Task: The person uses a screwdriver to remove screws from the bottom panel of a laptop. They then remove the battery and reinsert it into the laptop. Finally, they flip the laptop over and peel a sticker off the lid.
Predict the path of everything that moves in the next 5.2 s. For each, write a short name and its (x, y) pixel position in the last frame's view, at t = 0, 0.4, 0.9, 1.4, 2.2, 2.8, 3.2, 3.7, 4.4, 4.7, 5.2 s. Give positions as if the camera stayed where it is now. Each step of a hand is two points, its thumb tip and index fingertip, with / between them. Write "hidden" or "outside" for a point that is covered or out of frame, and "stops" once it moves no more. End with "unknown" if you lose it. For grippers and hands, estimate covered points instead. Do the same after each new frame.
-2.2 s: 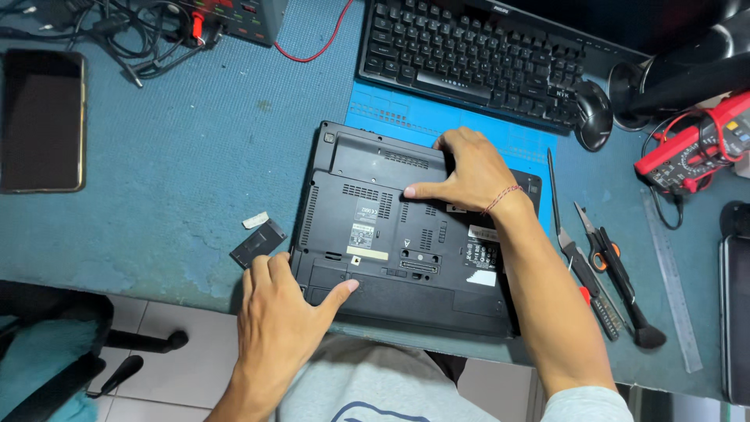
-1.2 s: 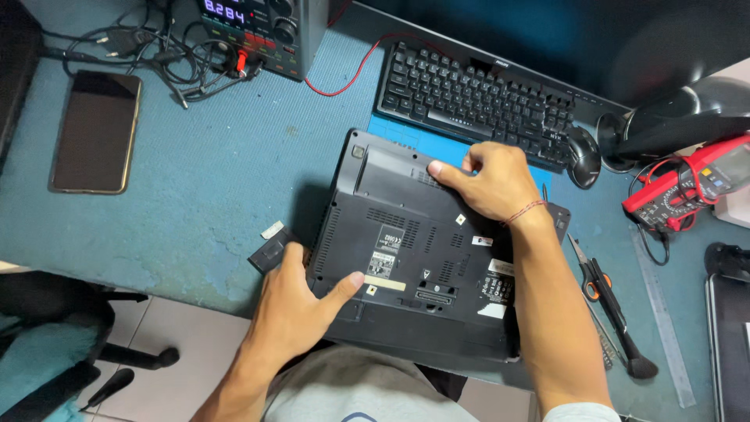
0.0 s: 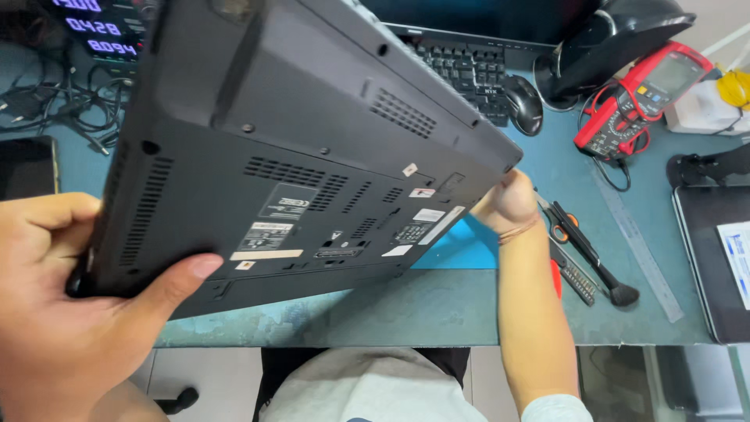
black Acer laptop: (305, 170) (264, 165) (302, 155) (308, 154) (432, 164) (417, 241) (410, 254) (398, 325) (385, 315) (371, 307) (349, 284)
red and black precision screwdriver: hidden (454, 211) (469, 229) (483, 246) stops
left hand: (213, 260)/(129, 257) (157, 234)/(76, 191) (207, 213)/(112, 176) (237, 220)/(147, 177) (315, 257)/(238, 200) (320, 368)/(321, 330) (335, 360)/(353, 352) (372, 384)/(381, 378) (347, 398)/(365, 388) (318, 362)/(334, 355) (280, 318)/(303, 318)
right hand: (488, 159)/(460, 143) (437, 181)/(427, 172) (473, 210)/(477, 203) (487, 156)/(525, 68) (456, 181)/(472, 158) (494, 197)/(482, 177) (495, 209)/(478, 191) (404, 196)/(398, 179) (221, 279)/(250, 248) (234, 259)/(246, 238) (283, 268)/(288, 269)

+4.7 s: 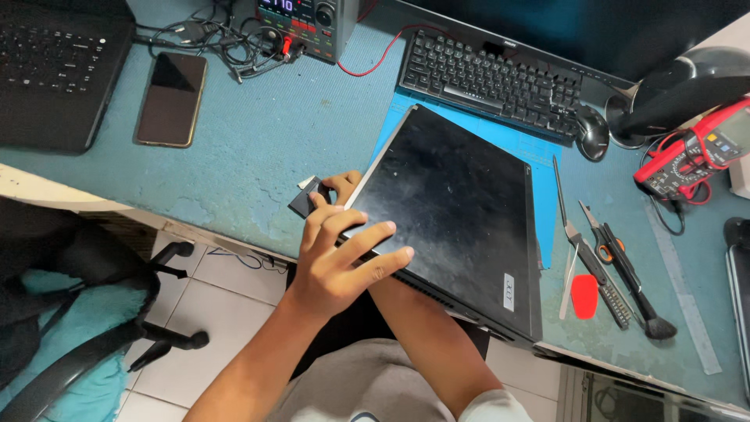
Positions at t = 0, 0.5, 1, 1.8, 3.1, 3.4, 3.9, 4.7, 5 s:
black Acer laptop: (451, 217) (440, 192) (439, 182) (423, 189) (399, 185) stops
small SD-size dummy card: hidden hidden (517, 274) (454, 272) (416, 299) (411, 291) (400, 286) stops
left hand: (396, 251)/(409, 251) (379, 204)/(396, 209) (376, 175)/(374, 169) (406, 266)/(301, 194) (349, 260)/(276, 198) stops
right hand: (308, 198)/(320, 185) (352, 209)/(354, 214) (530, 262)/(511, 271) (472, 269)/(456, 268) (427, 303)/(427, 305) (426, 296)/(422, 294) (416, 284)/(404, 288) stops

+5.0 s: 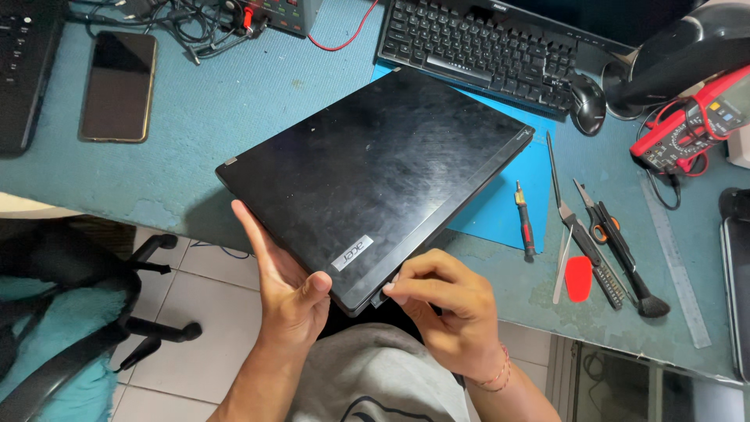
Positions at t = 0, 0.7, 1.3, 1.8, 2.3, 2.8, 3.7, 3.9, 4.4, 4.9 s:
black Acer laptop: (377, 178) (374, 177) (378, 177) (381, 177) (382, 182) (382, 184) (388, 186) stops
small SD-size dummy card: (381, 295) (384, 294) (420, 277) (411, 293) (406, 300) (409, 303) (427, 303) (427, 303) (423, 305) hidden
left hand: (319, 274)/(239, 196) (323, 273)/(241, 198) (336, 270)/(245, 198) (335, 267)/(246, 198) (351, 279)/(253, 209) (359, 285)/(255, 215) (376, 292)/(270, 223) stops
right hand: (401, 288)/(386, 292) (399, 296)/(387, 298) (429, 281)/(432, 256) (423, 289)/(427, 273) (419, 304)/(419, 293) (420, 297)/(417, 294) (434, 310)/(436, 298) (435, 308)/(436, 298) (428, 306)/(434, 296) (431, 305)/(399, 286)

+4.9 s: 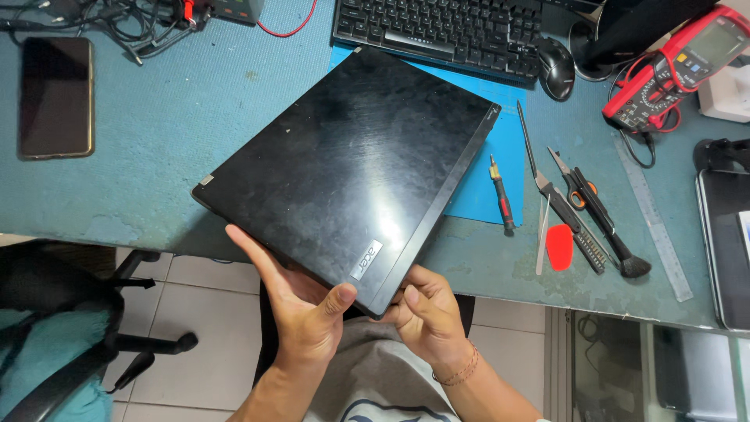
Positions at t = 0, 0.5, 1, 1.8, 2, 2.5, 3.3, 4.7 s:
black Acer laptop: (352, 172) (353, 171) (366, 180) (402, 174) (405, 173) (412, 170) stops
long black plastic slot blank: hidden hidden (219, 206) (251, 196) (260, 222) (403, 304) (433, 316) (448, 317)
left hand: (343, 287)/(233, 226) (356, 290)/(241, 229) (418, 289)/(281, 236) (263, 204)/(241, 191) (261, 230)/(253, 230) (404, 303)/(408, 298) (428, 319)/(423, 291) (437, 308)/(436, 293)
right hand: (407, 292)/(376, 276) (404, 287)/(386, 275) (474, 278)/(447, 303) (488, 275)/(467, 269) (481, 273)/(464, 272) (461, 269)/(461, 250) (450, 280)/(475, 259) (444, 325)/(439, 325)

